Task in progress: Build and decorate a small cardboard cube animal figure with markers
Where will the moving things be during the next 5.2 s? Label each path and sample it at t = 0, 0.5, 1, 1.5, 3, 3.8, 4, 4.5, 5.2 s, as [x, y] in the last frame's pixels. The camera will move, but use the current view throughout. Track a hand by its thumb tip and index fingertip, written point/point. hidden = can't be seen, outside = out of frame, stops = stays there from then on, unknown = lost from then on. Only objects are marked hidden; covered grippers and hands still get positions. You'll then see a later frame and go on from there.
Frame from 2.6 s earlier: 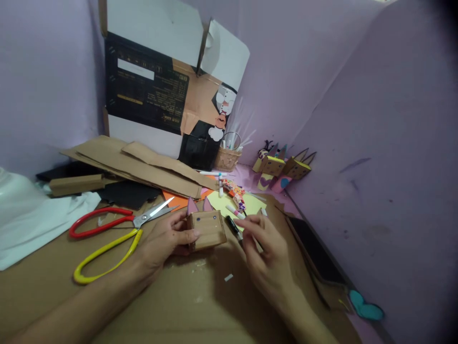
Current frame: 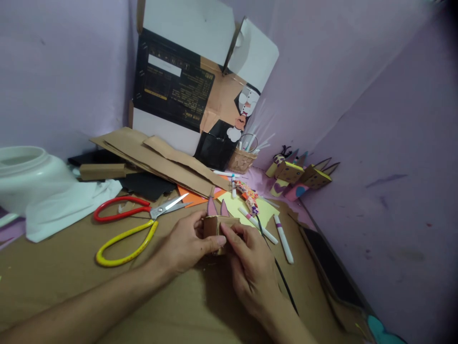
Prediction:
cardboard cube animal with pink ears: [219, 232] [225, 235] [233, 243] [234, 245] [234, 245] [235, 246] [234, 246] [230, 240] [227, 235]
left hand: [229, 239]/[221, 220] [225, 238]/[225, 216] [235, 247]/[228, 219] [235, 252]/[230, 219] [235, 255]/[230, 219] [236, 256]/[230, 218] [234, 256]/[227, 218] [229, 242]/[224, 212] [222, 233]/[219, 210]
right hand: [237, 250]/[221, 225] [253, 234]/[255, 216] [242, 240]/[250, 215] [239, 243]/[248, 216] [240, 244]/[247, 214] [237, 243]/[247, 215] [238, 243]/[247, 215] [261, 235]/[265, 214] [287, 225]/[279, 254]

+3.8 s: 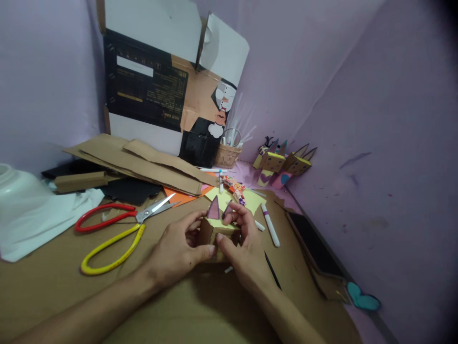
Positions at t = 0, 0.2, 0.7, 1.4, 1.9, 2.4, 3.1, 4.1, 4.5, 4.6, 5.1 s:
cardboard cube animal with pink ears: [219, 238] [219, 238] [214, 232] [213, 228] [215, 234] [189, 196] [205, 228] [204, 227] stops
colorful patterned glue gun: [235, 189] [235, 189] [235, 189] [235, 189] [235, 189] [235, 189] [234, 187] [251, 180] [242, 179] [242, 179] [245, 181]
white marker with blue band: [221, 183] [221, 183] [221, 183] [221, 183] [221, 183] [221, 183] [221, 183] [221, 183] [221, 183] [221, 183] [230, 177]
left hand: [219, 247]/[214, 213] [218, 247]/[212, 212] [211, 234]/[208, 208] [205, 227]/[204, 206] [210, 230]/[206, 207] [185, 200]/[179, 187] [200, 222]/[203, 215] [193, 218]/[194, 213] [192, 216]/[194, 212] [192, 216]/[194, 211] [191, 214]/[189, 204]
right hand: [220, 235]/[228, 207] [221, 234]/[228, 207] [241, 224]/[245, 205] [264, 212]/[261, 240] [237, 223]/[235, 217] [282, 203]/[274, 219] [243, 188]/[242, 191] [250, 190]/[253, 198] [239, 181]/[243, 184] [226, 179]/[232, 184] [229, 176]/[230, 182]

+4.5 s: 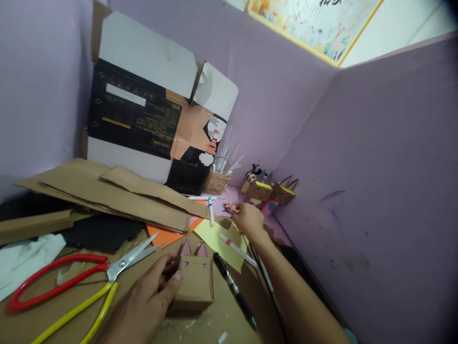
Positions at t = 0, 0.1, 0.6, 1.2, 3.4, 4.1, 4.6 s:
colorful patterned glue gun: [233, 209] [233, 210] [235, 213] [238, 217] stops
white marker with blue band: [211, 211] [211, 211] [222, 210] [180, 292] [196, 331] outside [268, 337]
white marker cap: hidden hidden [218, 199] [174, 238] [200, 268] hidden hidden
left hand: [181, 269]/[183, 259] [181, 268]/[182, 257] [180, 269]/[177, 252] [198, 292]/[190, 290] [214, 320]/[205, 336] outside [139, 273]/[124, 292]
right hand: [229, 212]/[234, 214] [217, 210]/[223, 215] [221, 209]/[221, 215] [230, 340]/[221, 338] [211, 317]/[194, 313] outside [269, 320]/[249, 316]

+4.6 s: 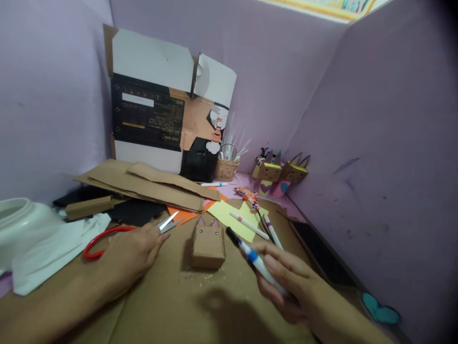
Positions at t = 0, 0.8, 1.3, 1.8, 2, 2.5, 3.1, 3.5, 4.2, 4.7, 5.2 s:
cardboard cube animal with pink ears: [208, 244] [207, 239] [217, 261] [218, 270] stops
white marker with blue band: [265, 271] [231, 242] [292, 235] [257, 270] [264, 273] [265, 267] [261, 267] stops
left hand: [163, 235]/[154, 249] [201, 255]/[203, 218] [211, 281]/[211, 242] [212, 286]/[215, 246] [209, 287]/[215, 248] [212, 285]/[217, 248] stops
right hand: [264, 258]/[251, 261] [225, 238]/[228, 219] [286, 265]/[268, 217] [232, 260]/[225, 259] [230, 258]/[231, 263] [233, 253]/[235, 262] [229, 254]/[231, 262] [230, 254]/[229, 261] [227, 256]/[228, 262] stops

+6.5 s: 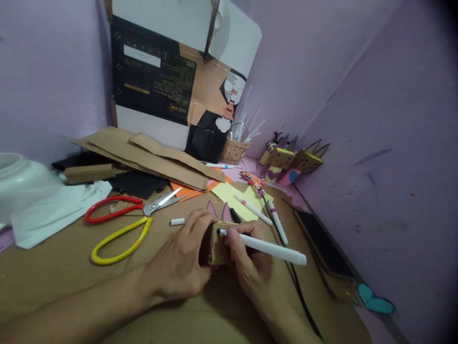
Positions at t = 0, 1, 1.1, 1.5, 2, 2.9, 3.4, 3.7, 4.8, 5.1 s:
white marker with blue band: [264, 247] [281, 235] [278, 235] [274, 235] stops
left hand: [211, 258]/[222, 223] [212, 252]/[215, 218] stops
right hand: [231, 232]/[228, 239] [253, 219]/[251, 234] [251, 220]/[251, 235] [248, 221]/[248, 235] [244, 222]/[245, 235] stops

